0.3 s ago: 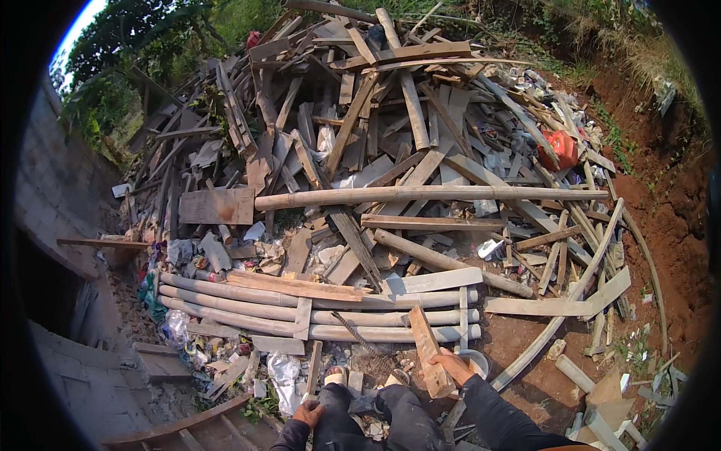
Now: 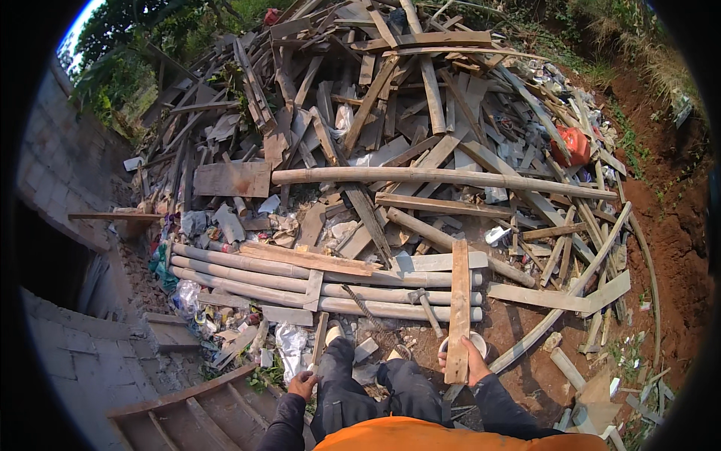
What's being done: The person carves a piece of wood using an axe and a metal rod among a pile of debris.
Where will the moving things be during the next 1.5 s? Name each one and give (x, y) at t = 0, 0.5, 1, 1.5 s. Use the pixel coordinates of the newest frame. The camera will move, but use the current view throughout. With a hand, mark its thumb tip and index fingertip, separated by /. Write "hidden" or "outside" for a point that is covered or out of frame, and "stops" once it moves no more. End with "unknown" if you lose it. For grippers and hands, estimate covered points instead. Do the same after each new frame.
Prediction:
short wooden plank: (458, 310) (462, 264) (478, 169) hidden
left hand: (317, 377)/(311, 373) (289, 380)/(291, 378) (245, 321)/(246, 321) (249, 343)/(251, 344)
right hand: (461, 338)/(451, 340) (429, 319)/(439, 316) (462, 200)/(472, 207) (400, 227)/(420, 233)

